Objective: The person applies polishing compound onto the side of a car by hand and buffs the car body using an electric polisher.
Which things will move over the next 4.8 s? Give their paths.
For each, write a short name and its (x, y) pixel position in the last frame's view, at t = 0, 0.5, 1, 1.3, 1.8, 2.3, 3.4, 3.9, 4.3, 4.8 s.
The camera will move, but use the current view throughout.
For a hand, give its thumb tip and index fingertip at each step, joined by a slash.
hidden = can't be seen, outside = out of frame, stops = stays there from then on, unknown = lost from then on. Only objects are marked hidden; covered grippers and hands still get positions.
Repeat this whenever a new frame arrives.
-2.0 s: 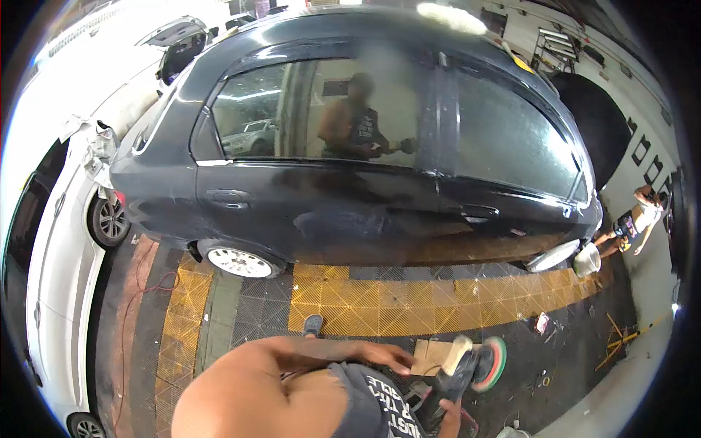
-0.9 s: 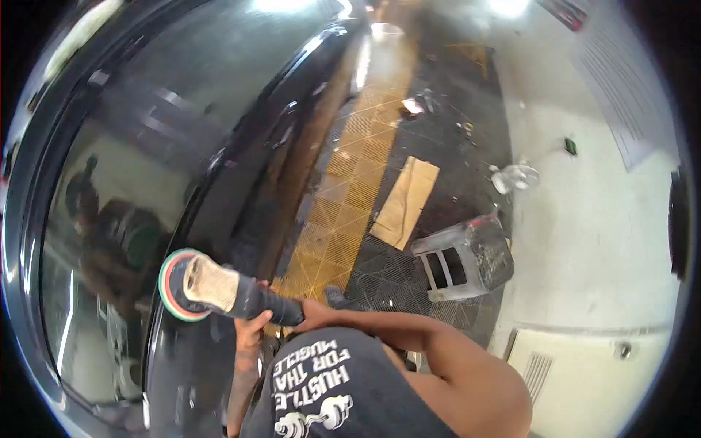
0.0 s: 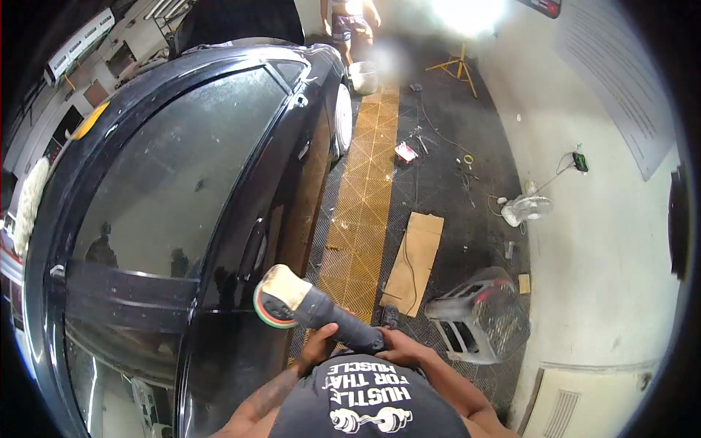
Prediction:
electric polisher with green and red pad: (312, 308) (359, 186) (355, 91) (352, 83) (370, 126) (388, 154) (396, 190) (411, 294) (374, 425) outside
small rectangular tub of polishing compound: (406, 152) (406, 152) (406, 152) (406, 152) (406, 152) (410, 162) (379, 179) (335, 278) (316, 364) (309, 390)
left hand: (335, 326)/(342, 310) (374, 191)/(385, 193) (368, 91)/(373, 93) (368, 84)/(362, 82) (383, 118)/(383, 129) (396, 143)/(400, 151) (403, 172)/(394, 174) (405, 259)/(382, 291) (366, 397)/(351, 420) outside
right hand: (377, 358)/(372, 333) (428, 211)/(423, 213) (420, 143)/(422, 146) (427, 143)/(428, 145) (412, 153)/(411, 157) (412, 170)/(413, 170) (375, 170)/(371, 175) (325, 258)/(325, 263) (305, 347)/(304, 348) (303, 379)/(306, 380)

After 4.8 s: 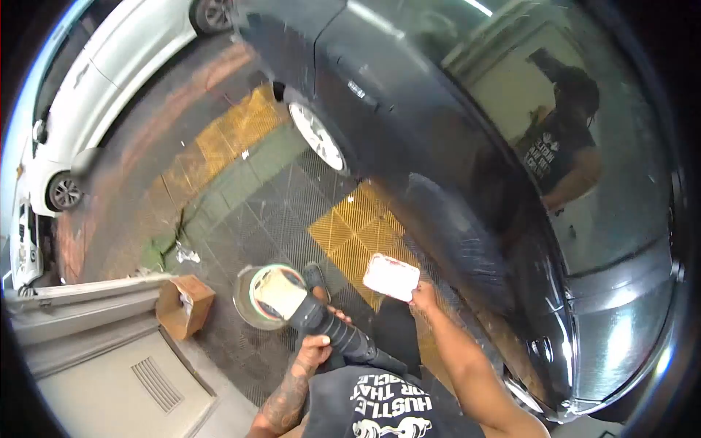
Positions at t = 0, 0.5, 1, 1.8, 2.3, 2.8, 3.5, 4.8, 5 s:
electric polisher with green and red pad: (313, 319) (312, 290) (305, 290) (300, 283) (276, 265) (258, 193) (142, 70) (217, 18) (222, 14)
small rectangular tub of polishing compound: (391, 277) (359, 255) (351, 247) stops
left hand: (328, 340)/(334, 312) (315, 298)/(326, 288) (310, 298)/(321, 289) (303, 292)/(317, 284) (279, 291)/(295, 265) (265, 251)/(298, 187) (138, 102)/(171, 58) (184, 45)/(218, 32) (187, 44)/(218, 41)
right hand: (411, 290)/(407, 289) (373, 264)/(373, 264) (363, 252)/(368, 241) (344, 255)/(344, 250) (411, 274)/(406, 249) (435, 210)/(487, 197) (326, 66)/(385, 60) outside outside

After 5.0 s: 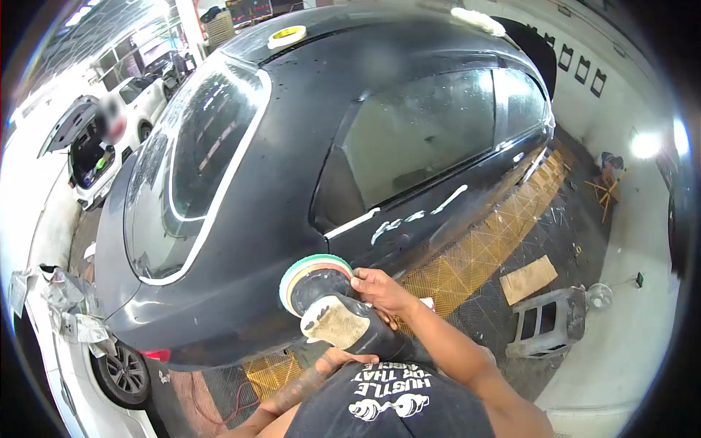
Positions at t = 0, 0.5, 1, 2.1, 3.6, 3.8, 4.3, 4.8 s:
electric polisher with green and red pad: (353, 326) (439, 264) (484, 211) (397, 281) (485, 208) (486, 198) (454, 202) (437, 202)
left hand: (381, 360)/(386, 328) (463, 293)/(465, 273) (498, 226)/(493, 222) (424, 292)/(421, 276) (502, 218)/(500, 213) (504, 207)/(504, 206) (479, 202)/(480, 200) (462, 201)/(463, 199)
right hand: (354, 279)/(345, 283) (453, 324)/(452, 314) (472, 267)/(472, 266) (417, 328)/(422, 316) (491, 266)/(494, 266) (510, 257)/(512, 254) (513, 245)/(513, 242) (506, 235)/(502, 237)

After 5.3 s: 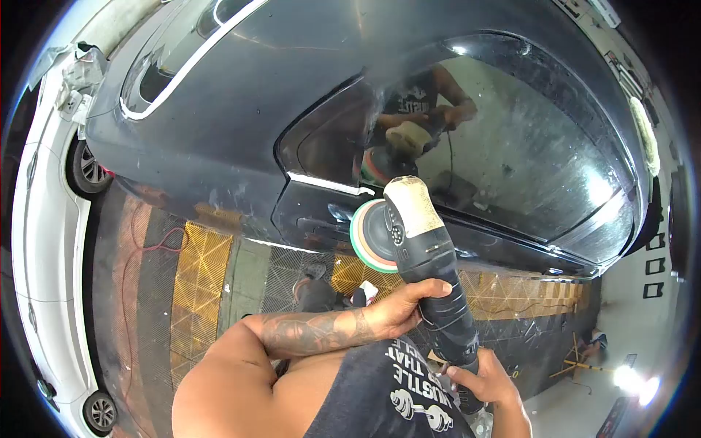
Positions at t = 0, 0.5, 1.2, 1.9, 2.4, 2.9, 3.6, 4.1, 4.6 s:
electric polisher with green and red pad: (424, 251) (457, 265) (444, 261) (533, 281) (500, 267) (534, 273) (448, 268) (401, 275) (428, 259)
left hand: (447, 286)/(455, 284) (474, 296)/(480, 296) (465, 291)/(470, 290) (544, 300)/(545, 300) (519, 284)/(518, 283) (547, 293)/(546, 296) (476, 294)/(478, 271) (434, 301)/(437, 264) (459, 292)/(461, 269)
right hand: (447, 371)/(447, 361) (461, 372)/(460, 367) (464, 368)/(463, 348) (529, 356)/(525, 353) (522, 344)/(512, 337) (538, 353)/(531, 350) (488, 337)/(486, 317) (452, 330)/(453, 308) (472, 334)/(471, 322)

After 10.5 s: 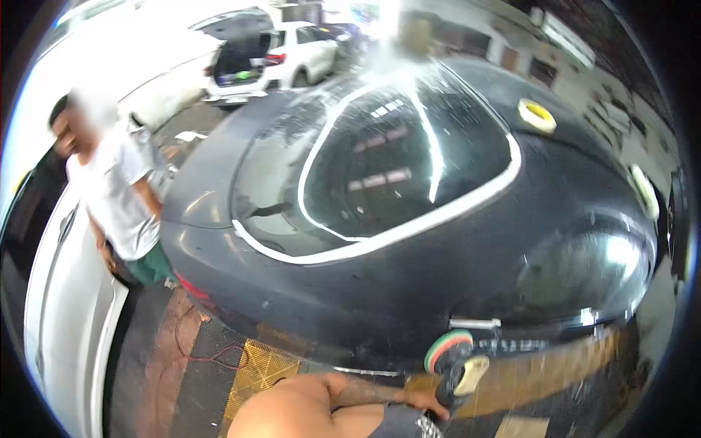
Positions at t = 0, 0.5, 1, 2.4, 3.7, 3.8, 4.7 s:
electric polisher with green and red pad: (458, 374) (469, 380) (486, 377) (495, 376) (452, 385) (466, 387) (470, 388)
left hand: (446, 414)/(457, 396) (458, 413)/(468, 393) (484, 412)/(494, 398) (496, 405)/(501, 393) (455, 417)/(463, 398) (468, 415)/(476, 400) (476, 417)/(481, 400)

